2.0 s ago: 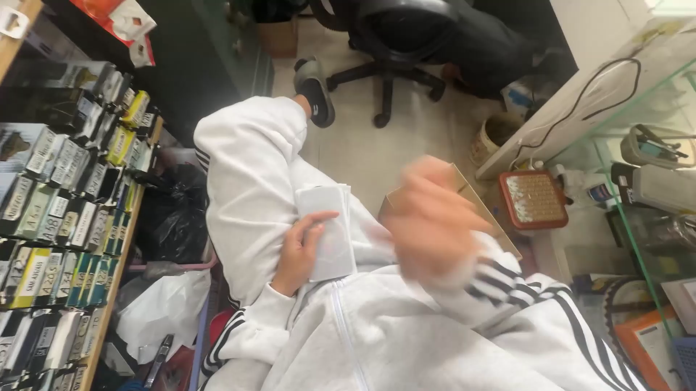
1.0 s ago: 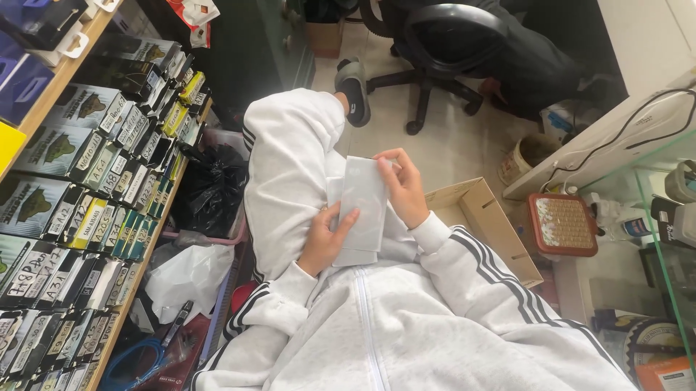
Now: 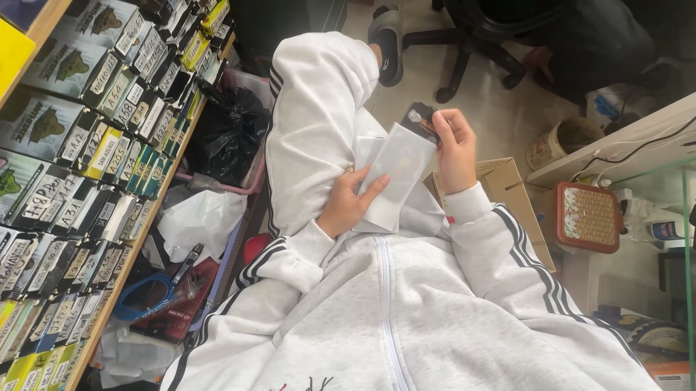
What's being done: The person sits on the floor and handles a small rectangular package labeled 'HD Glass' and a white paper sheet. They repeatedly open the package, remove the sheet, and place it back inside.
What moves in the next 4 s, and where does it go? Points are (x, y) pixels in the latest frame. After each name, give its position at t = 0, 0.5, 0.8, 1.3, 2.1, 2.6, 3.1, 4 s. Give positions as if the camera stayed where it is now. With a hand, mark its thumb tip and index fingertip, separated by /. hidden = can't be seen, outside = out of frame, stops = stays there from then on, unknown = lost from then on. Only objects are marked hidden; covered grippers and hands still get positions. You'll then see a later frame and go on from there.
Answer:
black HD Glass screen protector: (413, 135) (418, 120) (464, 101) (401, 135) (397, 132) (393, 128) (398, 133) (398, 131)
white paper sleeves: (393, 177) (390, 177) (388, 174) (382, 181) stops
left hand: (392, 176)/(393, 183) (388, 175)/(389, 182) (386, 169)/(387, 181) (384, 164)/(383, 184) (381, 164)/(380, 183) (378, 157)/(382, 180) (381, 163)/(380, 184) (379, 160)/(377, 184)
right hand: (431, 114)/(425, 119) (435, 119)/(435, 122) (480, 103)/(475, 102) (420, 126)/(441, 85) (423, 134)/(417, 101) (400, 180)/(377, 161) (425, 135)/(429, 94) (408, 164)/(386, 148)

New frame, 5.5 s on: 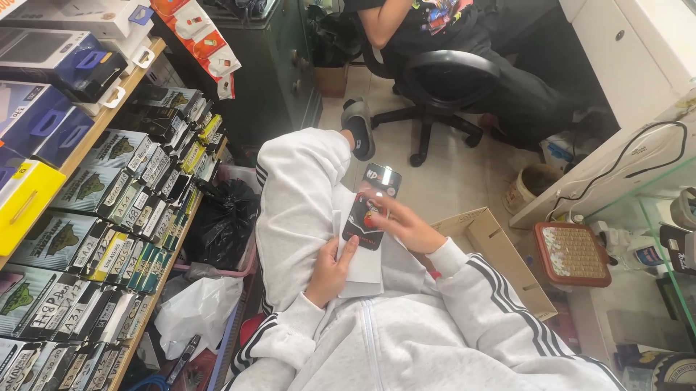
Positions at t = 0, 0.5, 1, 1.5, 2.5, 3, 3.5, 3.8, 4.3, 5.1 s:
black HD Glass screen protector: (372, 206) (370, 205) (374, 207) (371, 206) (374, 207) (366, 204) (367, 204) (372, 206) (358, 198) (361, 198)
right hand: (368, 218)/(358, 191) (368, 223)/(350, 216) (371, 214)/(364, 184) (366, 224)/(349, 217) (373, 213)/(357, 202) (369, 216)/(360, 187) (372, 217)/(356, 211) (385, 196)/(387, 161) (371, 232)/(352, 224) (381, 218)/(364, 215)

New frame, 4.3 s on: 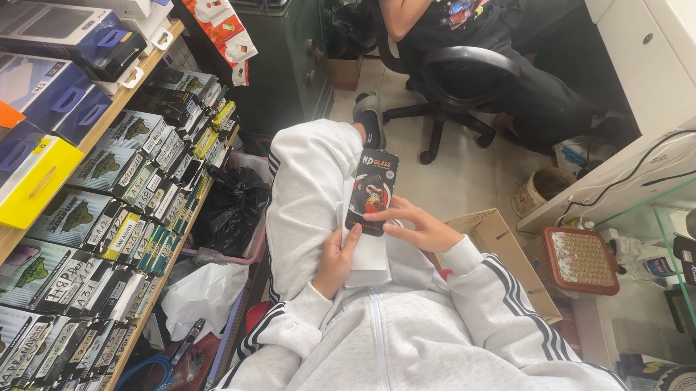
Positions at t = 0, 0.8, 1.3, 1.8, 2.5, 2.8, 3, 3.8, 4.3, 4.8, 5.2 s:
black HD Glass screen protector: (372, 192) (374, 192) (384, 200) (385, 200) (387, 201) (387, 199) (389, 201) (385, 196) (390, 201) (384, 195) (391, 202)
left hand: (359, 220)/(368, 235) (361, 221)/(367, 237) (371, 225)/(376, 244) (370, 228)/(373, 245) (372, 229)/(373, 249) (369, 229)/(373, 247) (372, 230)/(376, 248) (369, 227)/(374, 244) (376, 229)/(379, 248) (369, 228)/(375, 244) (376, 228)/(379, 246)
right hand: (383, 227)/(364, 218) (394, 214)/(376, 210) (385, 209)/(382, 173) (379, 228)/(364, 225) (379, 224)/(369, 201) (376, 236)/(362, 228) (384, 212)/(370, 206) (373, 237)/(358, 227) (387, 203)/(379, 177) (375, 235)/(360, 226) (393, 197)/(389, 168)

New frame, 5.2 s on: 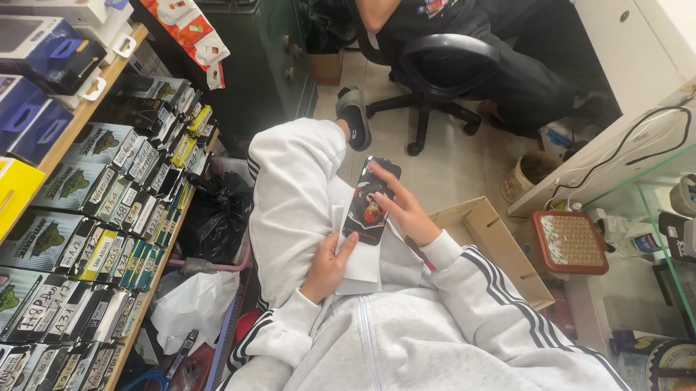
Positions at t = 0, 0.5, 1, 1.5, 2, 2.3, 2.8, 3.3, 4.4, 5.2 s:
black HD Glass screen protector: (372, 201) (362, 193) (368, 199) (356, 191) (374, 200) (369, 195) (373, 200) (364, 191) (371, 199) (353, 191)
left hand: (358, 228)/(364, 246) (344, 230)/(355, 238) (354, 227)/(363, 242) (345, 221)/(356, 234) (361, 227)/(365, 245) (352, 227)/(359, 243) (357, 231)/(362, 249) (351, 226)/(356, 245) (355, 229)/(360, 246) (342, 219)/(352, 236)
right hand: (373, 196)/(368, 166) (361, 231)/(345, 222) (369, 198)/(369, 162) (368, 234)/(354, 236) (377, 192)/(381, 154) (362, 226)/(348, 210) (378, 193)/(368, 171) (361, 233)/(346, 226) (379, 195)/(364, 178) (367, 241)/(351, 240)

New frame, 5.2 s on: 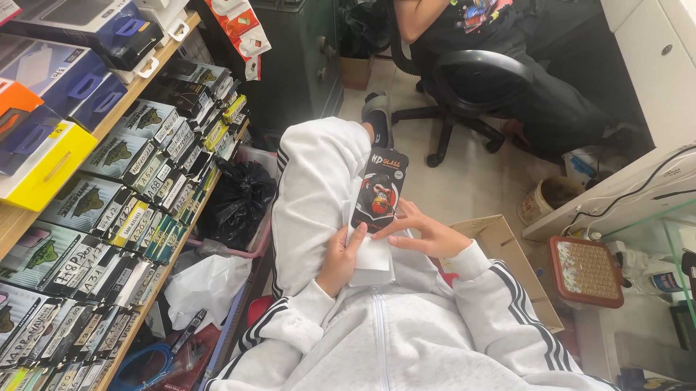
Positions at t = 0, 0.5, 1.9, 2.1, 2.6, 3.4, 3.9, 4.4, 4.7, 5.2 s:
black HD Glass screen protector: (380, 191) (384, 195) (393, 196) (394, 199) (395, 201) (389, 196) (386, 193) (378, 190) (374, 187) (364, 186)
left hand: (365, 218)/(373, 235) (370, 222)/(374, 239) (376, 226)/(380, 244) (378, 228)/(383, 244) (378, 229)/(380, 248) (377, 223)/(380, 243) (371, 225)/(376, 240) (366, 218)/(373, 234) (362, 218)/(369, 234) (353, 219)/(358, 236)
right hand: (388, 241)/(372, 239) (405, 204)/(388, 189) (384, 233)/(369, 221) (388, 222)/(371, 215) (392, 213)/(383, 189) (393, 206)/(389, 176) (399, 203)/(383, 190) (387, 216)/(373, 198) (382, 236)/(367, 233) (378, 224)/(364, 227)

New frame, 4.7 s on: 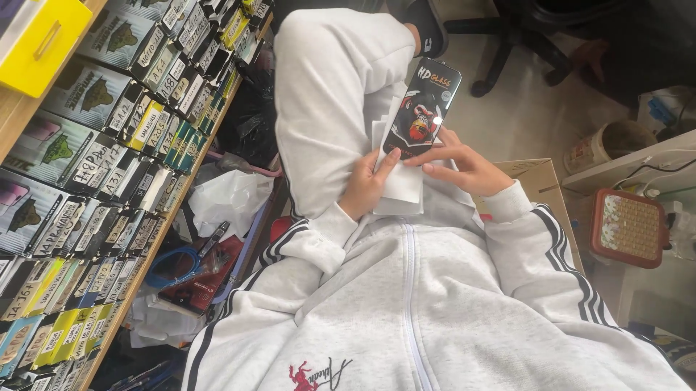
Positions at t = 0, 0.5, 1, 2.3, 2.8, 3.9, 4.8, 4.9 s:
black HD Glass screen protector: (422, 109) (407, 107) (415, 117) (405, 114) (419, 125) (409, 110) (399, 103) (398, 97)
white paper sleeves: (400, 156) (393, 159) (399, 166) (393, 161) (398, 168) (391, 157) (382, 148) (381, 144)
left hand: (401, 145)/(406, 165) (388, 146)/(391, 166) (396, 151)/(397, 169) (390, 149)/(396, 165) (397, 152)/(399, 172) (390, 144)/(397, 155) (380, 134)/(389, 148) (379, 133)/(388, 148)
right hand: (423, 168)/(405, 163) (419, 154)/(402, 156) (435, 115)/(439, 80) (395, 147)/(384, 127) (428, 109)/(424, 83) (401, 146)/(388, 130) (404, 148)/(389, 132) (401, 153)/(383, 144)

